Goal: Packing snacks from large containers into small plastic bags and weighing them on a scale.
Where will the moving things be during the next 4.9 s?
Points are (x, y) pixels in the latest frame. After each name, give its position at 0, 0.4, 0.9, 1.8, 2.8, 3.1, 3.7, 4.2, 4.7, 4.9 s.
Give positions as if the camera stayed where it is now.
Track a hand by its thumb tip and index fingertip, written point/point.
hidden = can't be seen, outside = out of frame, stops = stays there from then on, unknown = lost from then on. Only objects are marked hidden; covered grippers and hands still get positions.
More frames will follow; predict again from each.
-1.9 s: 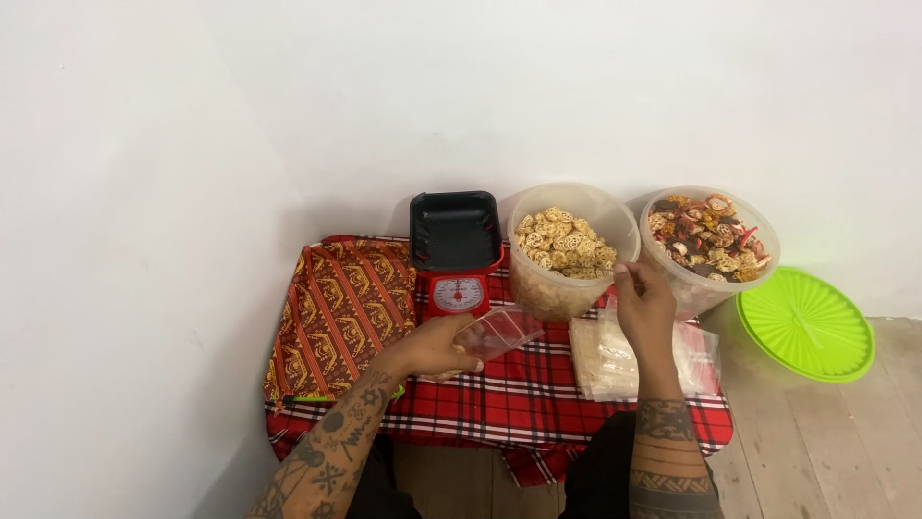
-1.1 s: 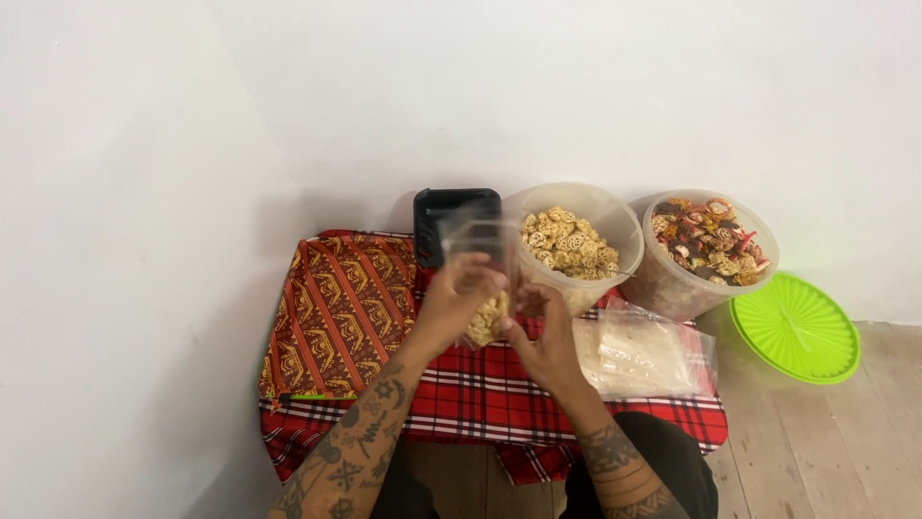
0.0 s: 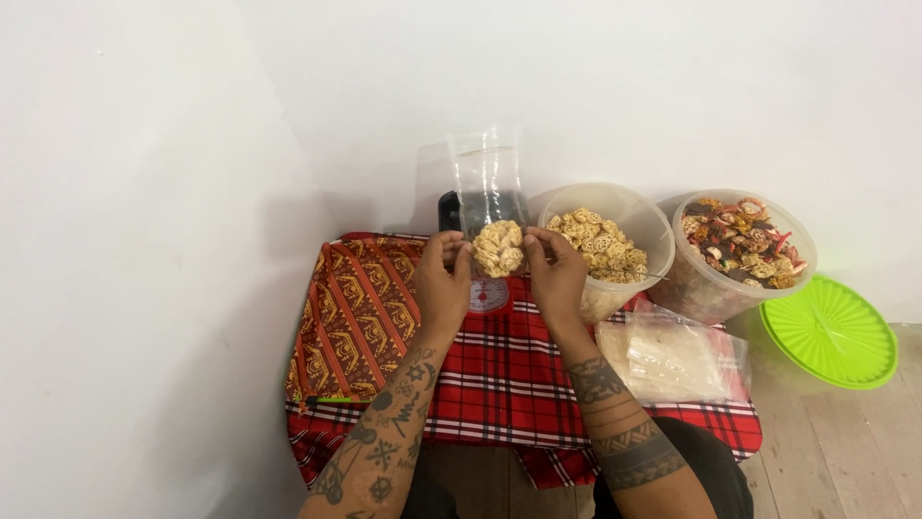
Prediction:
small clear plastic bag of snacks: (491, 213) (485, 204) (481, 210) (481, 210) (481, 210) (483, 208) (476, 201) (448, 252) (427, 273) (438, 274)
left hand: (466, 246)/(462, 236) (463, 239)/(461, 226) (496, 356)/(499, 316) (444, 404)/(434, 369) (449, 235)/(450, 228) (471, 242)/(452, 227) (473, 227)/(446, 212) (485, 265)/(435, 230) (463, 290)/(420, 254) (473, 283)/(430, 247)
right hand: (527, 238)/(526, 230) (510, 244)/(504, 238) (510, 376)/(506, 316) (723, 452)/(719, 416) (653, 238)/(721, 259) (510, 237)/(519, 213) (504, 222)/(503, 204) (487, 315)/(484, 290) (658, 271)/(659, 267) (681, 274)/(709, 263)

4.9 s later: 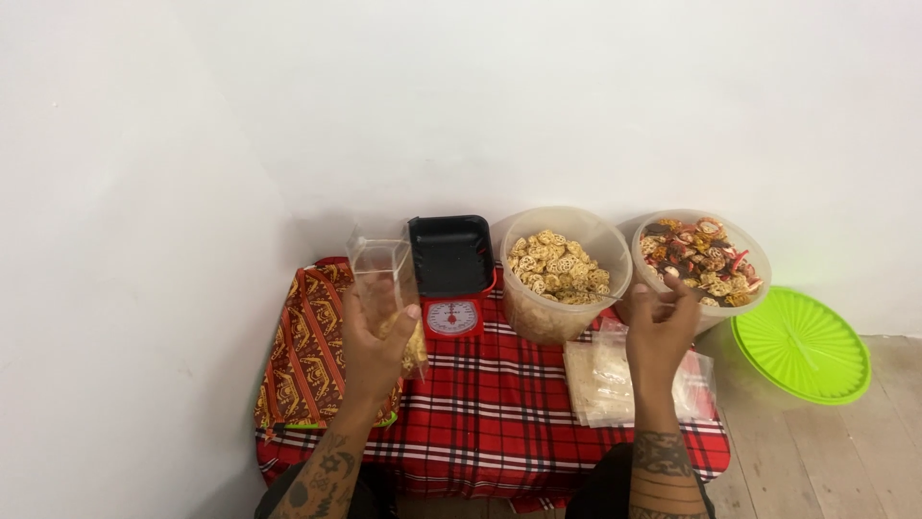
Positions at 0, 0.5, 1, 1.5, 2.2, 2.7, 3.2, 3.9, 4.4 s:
small clear plastic bag of snacks: (389, 300) (430, 289) (437, 286) (439, 294) (470, 323) (475, 326) (474, 339) stops
metal spoon: (602, 297) (592, 293) (581, 291) (580, 290) (572, 286) (572, 286) (580, 268) (574, 283) (574, 283)
left hand: (422, 308)/(382, 273) (462, 312)/(422, 275) (462, 318)/(422, 274) (462, 323)/(426, 275) (486, 356)/(458, 299) (487, 358)/(463, 300) (486, 371)/(463, 309) (483, 375)/(463, 321) (484, 379)/(464, 321)
right hand: (637, 289)/(664, 277) (600, 300)/(600, 290) (589, 292)/(590, 282) (587, 296)/(591, 285) (600, 296)/(592, 286) (607, 292)/(595, 289) (644, 288)/(635, 275) (607, 276)/(601, 260) (617, 276)/(608, 272)

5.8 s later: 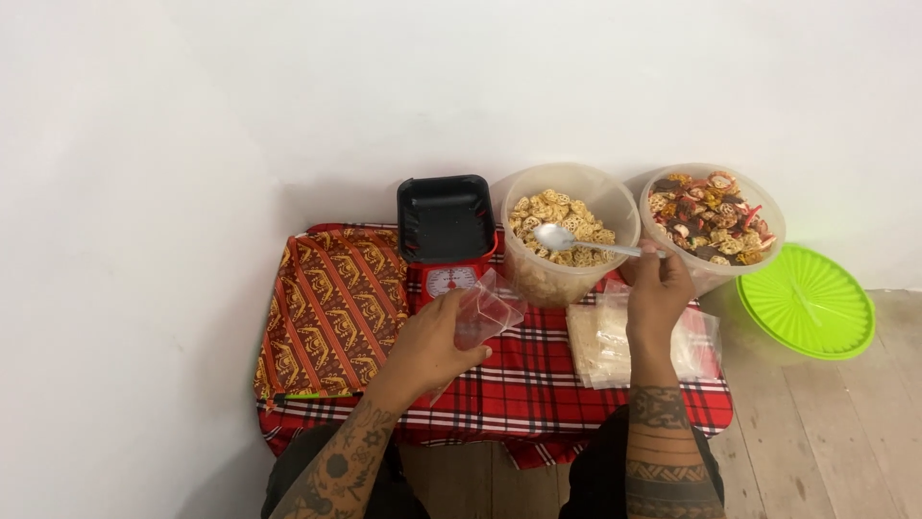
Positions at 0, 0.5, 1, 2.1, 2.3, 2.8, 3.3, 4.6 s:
small clear plastic bag of snacks: (475, 320) (474, 324) (477, 326) (476, 324) (474, 324) (486, 322) (491, 333) (494, 338)
metal spoon: (586, 244) (568, 251) (576, 259) (581, 252) (586, 248) (527, 301) (510, 319) (509, 326)
left hand: (490, 356)/(465, 298) (486, 360)/(463, 302) (486, 360)/(464, 300) (481, 356)/(461, 303) (481, 357)/(460, 303) (492, 357)/(470, 297) (503, 350)/(479, 288) (504, 353)/(488, 297)
right hand: (650, 252)/(644, 243) (603, 248)/(597, 241) (605, 254)/(596, 252) (622, 244)/(611, 240) (645, 245)/(632, 246) (544, 295)/(534, 287) (520, 308)/(511, 301) (514, 314)/(505, 318)

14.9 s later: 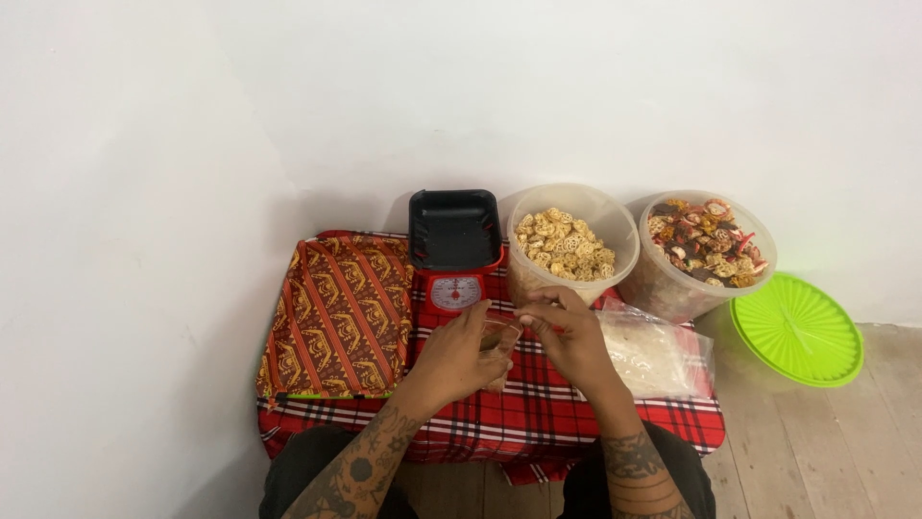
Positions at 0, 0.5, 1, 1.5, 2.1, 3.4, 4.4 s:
small clear plastic bag of snacks: (497, 349) (497, 347) (498, 350) (499, 351) (500, 352) (499, 381) (484, 311)
metal spoon: (509, 329) (504, 339) (502, 338) (509, 332) (508, 331) (523, 333) (496, 291)
left hand: (501, 363)/(485, 303) (499, 363)/(486, 302) (492, 365)/(485, 304) (496, 364)/(486, 305) (499, 363)/(487, 301) (500, 408)/(515, 360) (497, 339)/(481, 289)
right hand: (521, 319)/(515, 314) (511, 333)/(503, 327) (514, 328)/(506, 323) (517, 326)/(511, 321) (518, 319)/(513, 315) (558, 300)/(549, 302) (523, 259)/(521, 251)

